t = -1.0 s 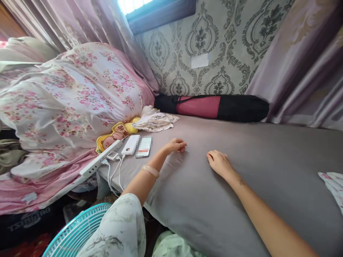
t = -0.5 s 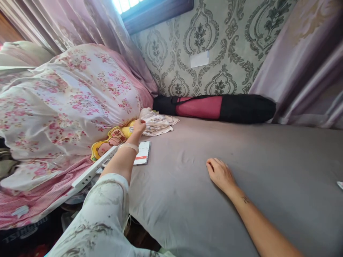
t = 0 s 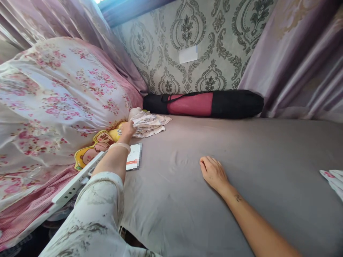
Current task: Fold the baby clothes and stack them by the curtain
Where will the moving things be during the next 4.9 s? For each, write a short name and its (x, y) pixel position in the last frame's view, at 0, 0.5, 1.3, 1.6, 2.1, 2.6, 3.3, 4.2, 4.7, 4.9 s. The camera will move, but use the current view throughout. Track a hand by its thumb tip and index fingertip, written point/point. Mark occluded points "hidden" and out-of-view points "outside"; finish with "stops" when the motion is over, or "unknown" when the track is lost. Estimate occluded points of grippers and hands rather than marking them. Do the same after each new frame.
white baby shirt with blue trim: (146, 122) (149, 121) (196, 132) (231, 134) (239, 142) (250, 158) (242, 166) (246, 164) (251, 175) (260, 162)
left hand: (135, 128)/(133, 124) (141, 112)/(142, 111) (196, 95)/(195, 91) (229, 88)/(227, 84) (219, 104)/(218, 94) (210, 131)/(205, 128) (205, 133)/(203, 132) (202, 127)/(193, 126) (215, 125)/(204, 126) (212, 122)/(210, 126)
right hand: (202, 163)/(201, 166) (202, 163)/(201, 166) (205, 161)/(201, 162) (215, 150)/(219, 148) (270, 137)/(266, 138) (295, 140)/(289, 141) (277, 150)/(273, 149) (333, 134)/(318, 131) (320, 134)/(308, 133) (330, 143)/(309, 138)

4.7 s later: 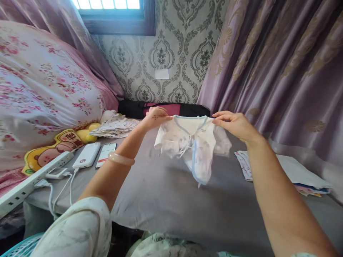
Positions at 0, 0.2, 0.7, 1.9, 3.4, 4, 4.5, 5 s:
white baby shirt with blue trim: (191, 141) (194, 133) (190, 138) (183, 175) (181, 153) (181, 152) (182, 150) (182, 150)
left hand: (175, 117)/(170, 119) (173, 115)/(173, 119) (174, 111)/(171, 116) (168, 139)/(161, 145) (172, 133)/(170, 133) (176, 138)/(175, 135) (156, 137)/(150, 139) (153, 139)/(151, 139)
right hand: (214, 120)/(214, 122) (215, 123)/(214, 124) (211, 117)/(211, 119) (201, 144)/(203, 149) (194, 136)/(195, 137) (189, 139)/(189, 136) unknown

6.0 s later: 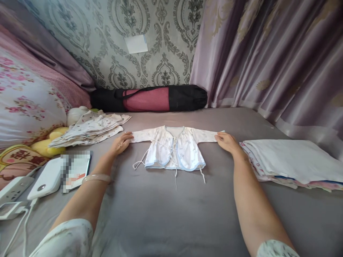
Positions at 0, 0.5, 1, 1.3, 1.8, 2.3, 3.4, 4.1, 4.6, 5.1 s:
left hand: (128, 141)/(134, 139) (143, 133)/(145, 130) (157, 134)/(157, 129) (154, 133)/(153, 128) (146, 136)/(144, 132) (162, 143)/(162, 144) (164, 152)/(165, 154) (174, 161)/(176, 163) (150, 153)/(151, 152) (150, 157)/(148, 156)
right hand: (217, 138)/(214, 138) (206, 132)/(204, 128) (191, 136)/(190, 130) (194, 133)/(193, 128) unknown

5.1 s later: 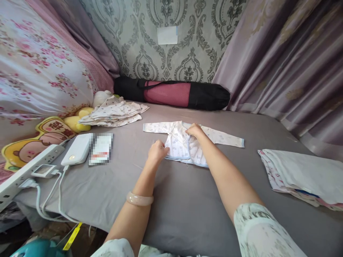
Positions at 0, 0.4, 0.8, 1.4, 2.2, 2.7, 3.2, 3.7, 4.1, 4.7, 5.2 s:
left hand: (167, 149)/(164, 148) (163, 150)/(163, 145) (164, 150)/(166, 145) (183, 155)/(175, 141) (189, 149)/(185, 153) (184, 151)/(183, 152) (184, 151)/(182, 150) (189, 156)/(190, 147) (188, 153)/(188, 147) (187, 155)/(186, 146) (162, 146)/(160, 150)
right hand: (187, 133)/(188, 132) (191, 130)/(190, 127) (193, 130)/(190, 128) (173, 130)/(175, 124) (196, 135)/(192, 134) (193, 133)/(194, 131) (188, 135)/(192, 130) (195, 131)/(198, 126) (196, 135)/(199, 129) (204, 175)/(202, 161) (215, 159)/(218, 167)

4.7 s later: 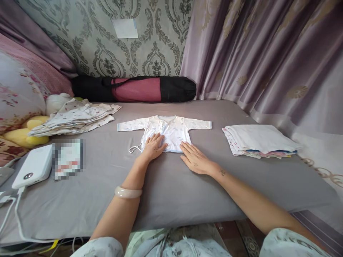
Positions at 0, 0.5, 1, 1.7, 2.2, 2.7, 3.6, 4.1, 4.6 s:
left hand: (166, 144)/(164, 137) (141, 141)/(139, 145) (144, 145)/(142, 146) (158, 141)/(159, 140) (197, 152)/(191, 147) (192, 150)/(192, 151) (172, 144)/(169, 138) (135, 140)/(137, 137) (137, 139)/(139, 139)
right hand: (182, 157)/(179, 146) (190, 142)/(193, 148) (188, 143)/(190, 144) (192, 133)/(190, 137) (191, 129)/(189, 130) (191, 128)/(189, 130) (172, 134)/(175, 128) (159, 136)/(163, 128) (160, 135)/(163, 128)

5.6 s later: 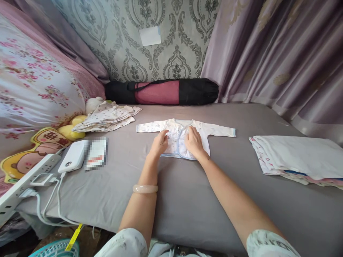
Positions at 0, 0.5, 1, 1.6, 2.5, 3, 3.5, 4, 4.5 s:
left hand: (166, 137)/(170, 131) (172, 142)/(174, 136) (191, 149)/(186, 138) (188, 144)/(186, 138) (186, 144)/(172, 136) (179, 142)/(172, 136) (190, 148)/(183, 138) unknown
right hand: (189, 135)/(187, 127) (177, 141)/(177, 134) (187, 131)/(188, 126) (189, 124)/(192, 119) (167, 122)/(168, 119) (194, 139)/(195, 132) (199, 159)/(198, 147) (218, 138)/(212, 142) (232, 129)/(231, 127)

